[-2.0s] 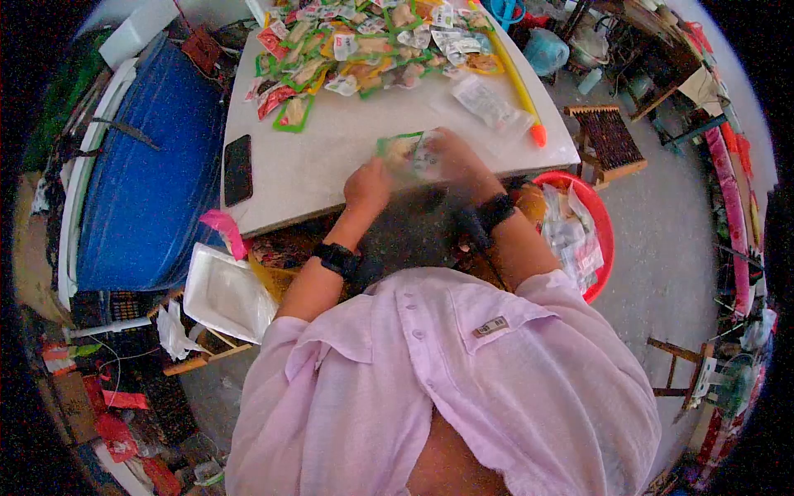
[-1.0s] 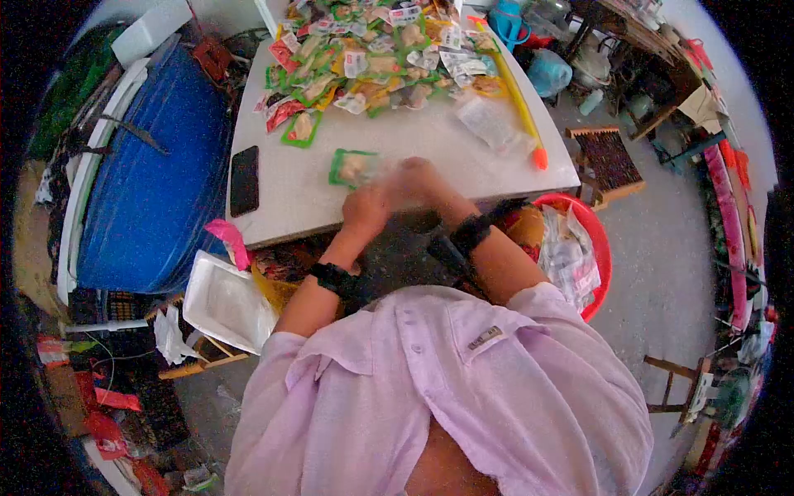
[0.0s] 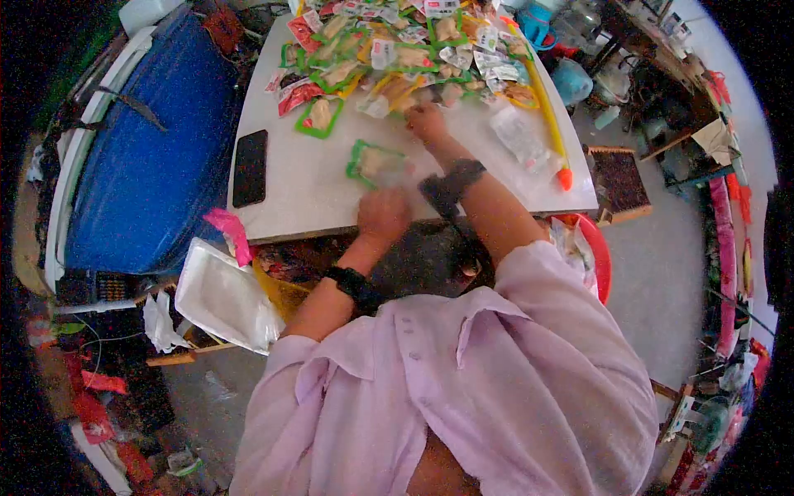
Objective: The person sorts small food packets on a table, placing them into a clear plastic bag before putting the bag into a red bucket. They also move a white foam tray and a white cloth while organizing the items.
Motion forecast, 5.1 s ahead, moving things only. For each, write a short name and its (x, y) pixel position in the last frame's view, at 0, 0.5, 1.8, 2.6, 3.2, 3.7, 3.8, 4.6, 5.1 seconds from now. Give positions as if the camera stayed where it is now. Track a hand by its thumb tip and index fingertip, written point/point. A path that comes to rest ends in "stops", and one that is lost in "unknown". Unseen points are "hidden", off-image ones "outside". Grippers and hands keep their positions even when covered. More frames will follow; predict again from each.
green-edged food packet: (378, 166) (376, 170) (385, 173) (378, 175) (371, 170) (365, 166) (363, 164) (367, 169) (386, 239)
green-edged food packet: (416, 99) (451, 157) (471, 208) (424, 204) (381, 185) (357, 194) (354, 193) (353, 192) (386, 264)
clear plastic bag: (375, 169) (375, 173) (382, 182) (381, 184) (377, 182) (364, 182) (360, 181) (360, 184) (378, 246)
left hand: (402, 204)/(398, 204) (396, 198)/(390, 183) (414, 205)/(403, 193) (415, 205)/(408, 204) (407, 210)/(403, 208) (402, 218)/(400, 217) (397, 220)/(394, 219) (380, 228)/(388, 206) (345, 215)/(351, 205)
right hand: (404, 117)/(407, 118) (483, 175)/(487, 164) (489, 222)/(486, 212) (441, 216)/(434, 201) (408, 210)/(405, 200) (394, 201)/(396, 203) (394, 214)/(395, 209) (423, 210)/(421, 203) (458, 228)/(475, 195)

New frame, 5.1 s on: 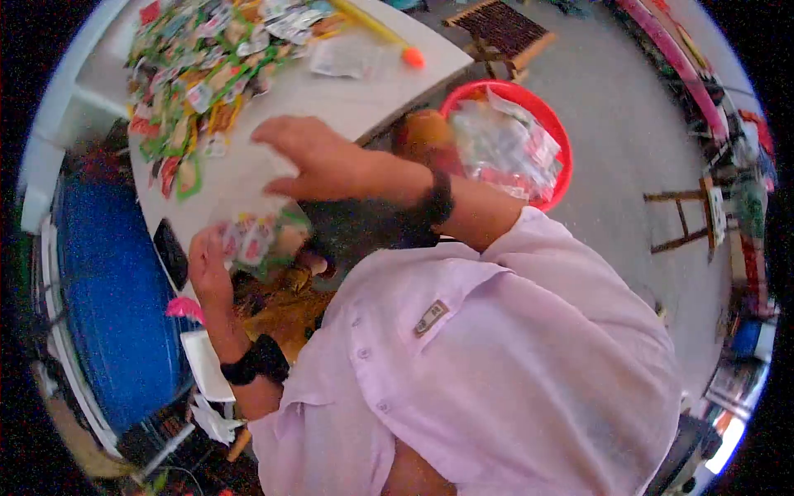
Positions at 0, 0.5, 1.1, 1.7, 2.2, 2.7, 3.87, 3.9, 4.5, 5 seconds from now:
clear plastic bag: (261, 241) (379, 186) (494, 127) hidden hidden hidden hidden hidden hidden hidden
white cloth: hidden hidden hidden hidden hidden (308, 420) (270, 457) (287, 480) hidden hidden
left hand: (214, 238)/(218, 227) (274, 222)/(281, 213) (303, 260)/(304, 256) (320, 278)/(321, 278) stops
right hand: (273, 179)/(261, 144) (389, 168)/(387, 160) (511, 106)/(512, 107) (314, 405)/(301, 410) (318, 375)/(306, 371) (318, 409)/(309, 406) (287, 419)/(231, 403) (312, 435)/(246, 428) (366, 344)/(298, 355) (332, 282)/(306, 274)

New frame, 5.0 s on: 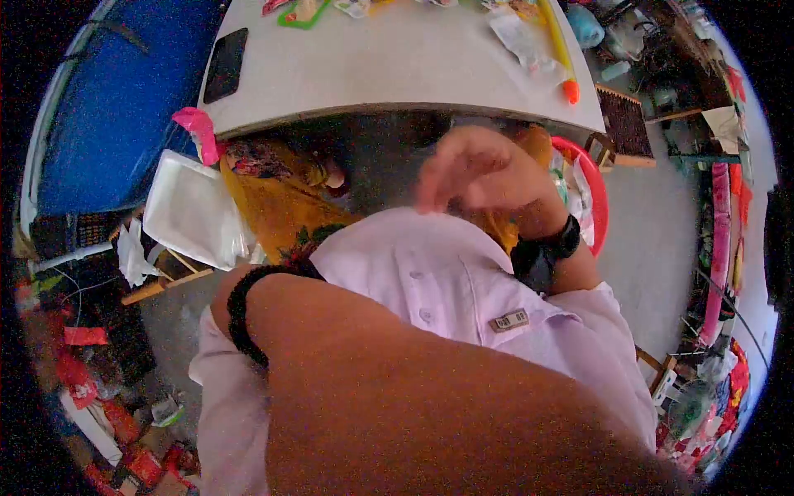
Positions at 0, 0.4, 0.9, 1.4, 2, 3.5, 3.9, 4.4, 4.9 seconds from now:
white cloth: hidden hidden hidden hidden hidden (307, 206) (300, 377) hidden hidden
right hand: (474, 201)/(439, 171) (467, 190)/(436, 171) (459, 183)/(435, 164) (445, 181)/(420, 159) (440, 177)/(415, 158) (340, 196)/(323, 166) (307, 349)/(298, 342) (296, 292)/(303, 285) (326, 325)/(312, 324)

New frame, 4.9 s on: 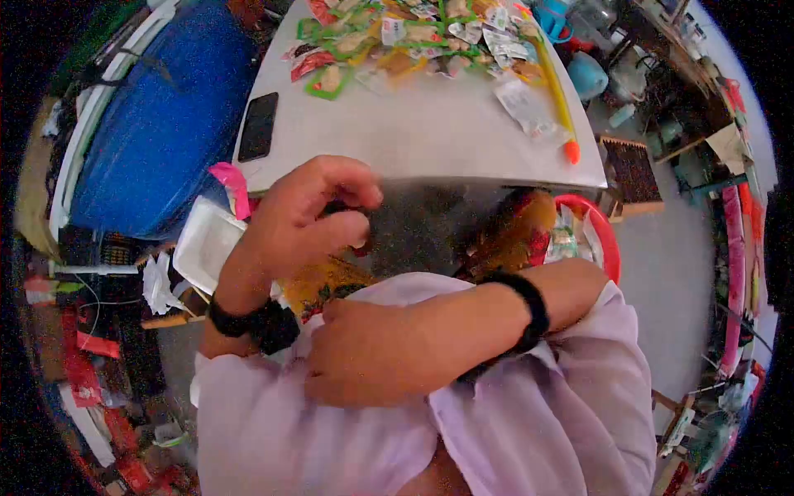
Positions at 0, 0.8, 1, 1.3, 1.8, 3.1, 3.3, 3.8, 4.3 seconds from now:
clear plastic bag: hidden hidden hidden hidden hidden (310, 197) (355, 177) (368, 130) (356, 125)
left hand: (360, 225)/(369, 180) (489, 418)/(518, 418) (466, 378)/(489, 381) (284, 196)/(281, 184) (254, 274)/(247, 268) (306, 174)/(309, 179) (350, 152)/(354, 158) (370, 159)/(358, 144) (343, 147)/(342, 138)
right hand: (346, 373)/(334, 372) (401, 288)/(388, 276) (406, 261)/(397, 252) (428, 232)/(422, 226) (434, 227)/(429, 222) (368, 186)/(367, 179) (357, 166)/(358, 164) (371, 155)/(377, 154) (375, 135)/(375, 127)

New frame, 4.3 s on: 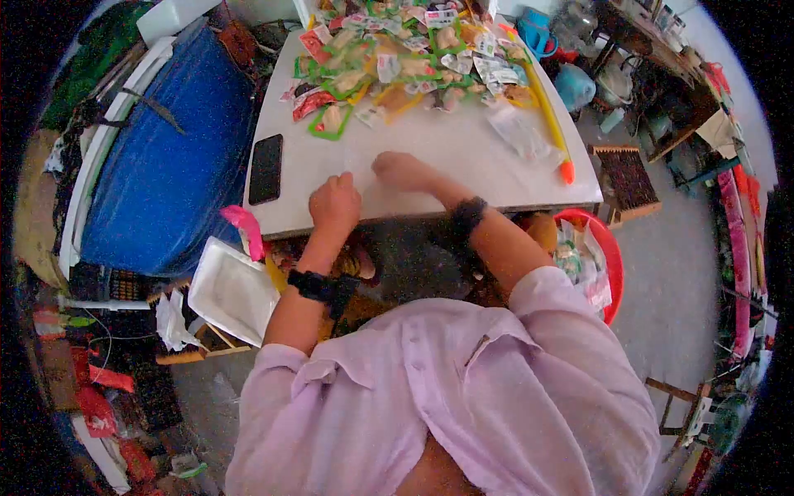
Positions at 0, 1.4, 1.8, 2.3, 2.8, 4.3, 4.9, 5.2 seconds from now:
clear plastic bag: (360, 167) (361, 177) (362, 181) (375, 172) (383, 169) (393, 176) (409, 178) (409, 178)
yellow-edged food packet: (390, 103) (414, 143) (424, 179) (438, 172) (441, 177) (396, 172) (401, 171) (404, 171)
left hand: (349, 190)/(347, 181) (366, 194)/(360, 193) (366, 192)/(361, 193) (393, 185)/(388, 183) (396, 182)/(390, 178) (423, 198)/(420, 192) (410, 117)/(407, 117) (415, 103)/(411, 102)
right hand: (378, 175)/(377, 167) (391, 187)/(395, 151) (417, 213)/(409, 188) (463, 187)/(459, 176) (466, 188)/(459, 177) (427, 198)/(438, 198) (453, 183)/(455, 174) (453, 183)/(454, 175)

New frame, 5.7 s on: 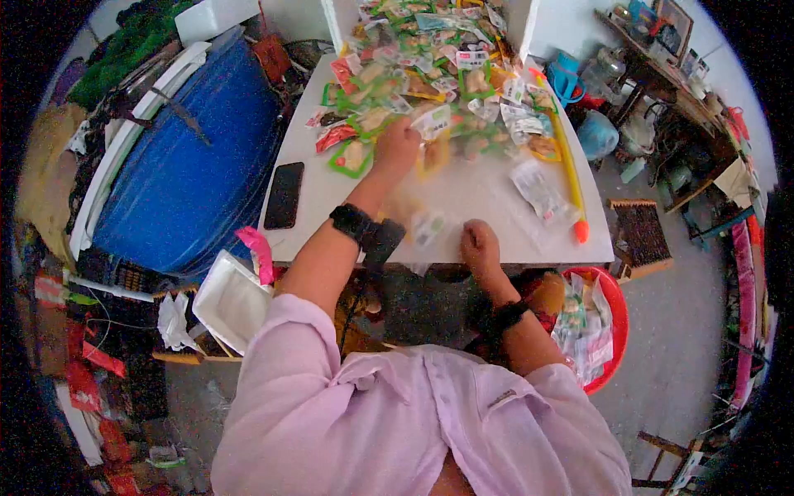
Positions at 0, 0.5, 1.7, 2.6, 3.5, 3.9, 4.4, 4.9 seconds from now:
yellow-edged food packet: (432, 140) (444, 199) (485, 258) (460, 242) (399, 233) (404, 244) stops
left hand: (415, 132)/(411, 129) (387, 194)/(401, 180) (448, 271)/(439, 256) (442, 250)/(434, 247) (434, 256)/(426, 252) (393, 167)/(391, 161) (404, 133)/(404, 130) (415, 101)/(414, 95)
right hand: (467, 234)/(469, 228) (448, 247)/(443, 221) (505, 273)/(502, 259) (472, 268)/(473, 258) (455, 249)/(457, 245) (473, 230)/(475, 221) stops

